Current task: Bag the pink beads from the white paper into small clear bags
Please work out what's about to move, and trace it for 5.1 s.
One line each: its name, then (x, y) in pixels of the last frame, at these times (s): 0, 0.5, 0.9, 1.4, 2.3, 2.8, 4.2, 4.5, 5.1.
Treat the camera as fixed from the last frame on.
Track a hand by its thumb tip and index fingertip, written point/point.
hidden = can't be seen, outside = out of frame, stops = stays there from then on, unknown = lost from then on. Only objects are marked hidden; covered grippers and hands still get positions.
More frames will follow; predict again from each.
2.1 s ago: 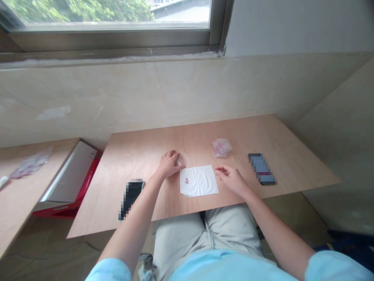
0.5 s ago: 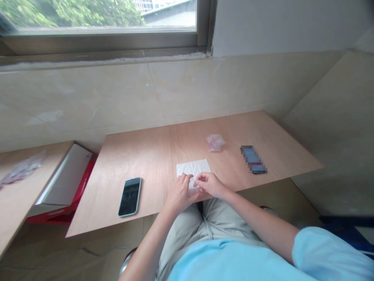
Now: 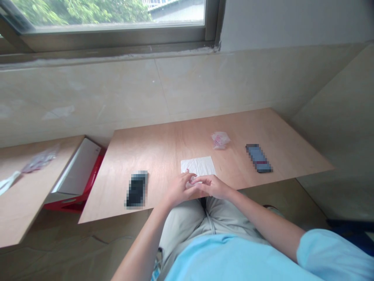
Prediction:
small clear plastic bag: (192, 181) (194, 188) (196, 193) (184, 181) (183, 177) stops
left hand: (199, 186)/(198, 180) (198, 200)/(198, 195) (195, 195)/(197, 193) (183, 181)/(182, 178) (183, 177)/(181, 177) (184, 176)/(182, 174) stops
right hand: (197, 186)/(192, 186) (193, 220)/(197, 206) (193, 215)/(194, 203) (195, 185)/(190, 181) (191, 169)/(189, 169) (187, 167)/(184, 167) (189, 174)/(189, 174) (189, 165)/(188, 166) (188, 175)/(187, 173)

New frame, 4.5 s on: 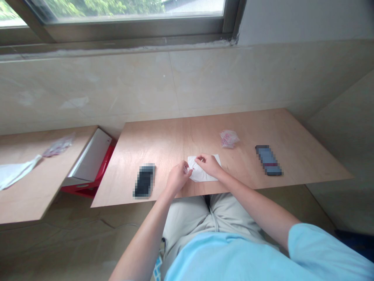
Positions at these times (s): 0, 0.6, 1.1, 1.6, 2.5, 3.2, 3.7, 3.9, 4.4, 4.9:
small clear plastic bag: (190, 170) (190, 170) (190, 170) (191, 171) (205, 171) (204, 171) (204, 176) stops
pink beads: (194, 168) (193, 168) hidden hidden hidden (205, 179) hidden hidden hidden hidden
left hand: (191, 171)/(189, 168) (191, 171)/(189, 169) (191, 171)/(189, 168) (191, 171)/(190, 168) (202, 169)/(202, 170) (199, 167)/(199, 169) (203, 170)/(204, 172) stops
right hand: (196, 160)/(195, 162) (194, 170)/(194, 169) (192, 160)/(191, 162) (196, 167)/(194, 169) (209, 169)/(207, 165) (209, 167)/(209, 168) (207, 172)/(205, 171) stops

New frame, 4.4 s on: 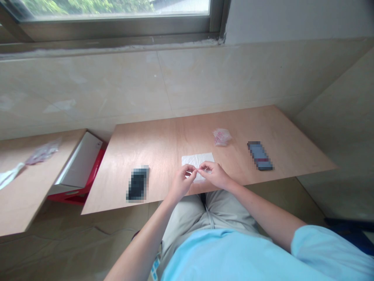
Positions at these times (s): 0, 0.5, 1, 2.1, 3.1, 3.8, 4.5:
left hand: (197, 171)/(197, 172) (197, 170)/(197, 171) (192, 166)/(193, 168) (191, 166)/(192, 168) (202, 175)/(203, 176) (192, 166)/(193, 168) (195, 169)/(196, 170)

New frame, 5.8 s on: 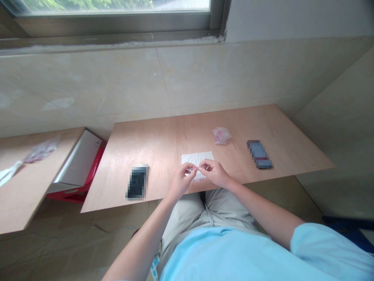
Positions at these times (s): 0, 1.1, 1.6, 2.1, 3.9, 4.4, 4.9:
small clear plastic bag: (198, 175) (198, 172) (195, 173) (194, 176) (222, 132) stops
pink beads: hidden (197, 177) (195, 182) (194, 186) hidden hidden hidden
left hand: (197, 169)/(198, 170) (195, 167)/(195, 168) (193, 165)/(194, 168) (193, 165)/(193, 167) (194, 166)/(192, 161) (193, 174)/(201, 170) (203, 178)/(211, 174)
right hand: (199, 168)/(200, 170) (201, 166)/(201, 166) (198, 167)/(201, 170) (198, 168)/(208, 172) (226, 128)/(227, 128) (224, 151)/(220, 149) (204, 184)/(192, 171)

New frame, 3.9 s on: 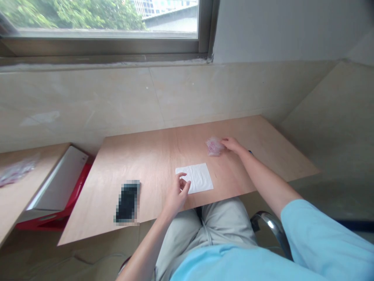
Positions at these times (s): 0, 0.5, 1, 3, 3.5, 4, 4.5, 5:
left hand: (190, 182)/(188, 176) (189, 190)/(197, 185) (200, 196)/(208, 189) unknown
right hand: (220, 141)/(221, 140) (219, 164)/(215, 162) (201, 202)/(188, 187) (196, 209)/(201, 210) (194, 205)/(194, 206) (196, 213)/(193, 204) (202, 204)/(197, 211) (198, 195)/(196, 203)

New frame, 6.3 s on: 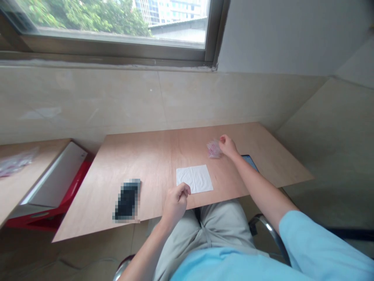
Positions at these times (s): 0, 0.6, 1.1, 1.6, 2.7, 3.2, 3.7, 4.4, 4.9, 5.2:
small clear plastic bag: (215, 147) (215, 148) (207, 177) (199, 187) (199, 194) (198, 195) (200, 196) (199, 194) (199, 188) (200, 189)
pink beads: hidden hidden (210, 186) hidden (200, 196) (199, 199) (200, 199) (200, 198) (204, 194) (206, 195)
left hand: (182, 199)/(189, 198) (182, 197)/(184, 198) (191, 183)/(194, 183) (199, 189)/(197, 193) (198, 189)/(199, 194) (198, 194)/(199, 200) (198, 195)/(199, 200) (197, 193)/(197, 197) (198, 190)/(195, 186) (208, 200)/(202, 179)
right hand: (221, 143)/(220, 141) (220, 141)/(219, 142) (209, 166)/(209, 169) (202, 182)/(200, 180) (198, 191)/(199, 196) (198, 192)/(199, 196) (199, 194)/(201, 195) (200, 191)/(202, 194) (202, 188)/(204, 190) (203, 187)/(206, 191)

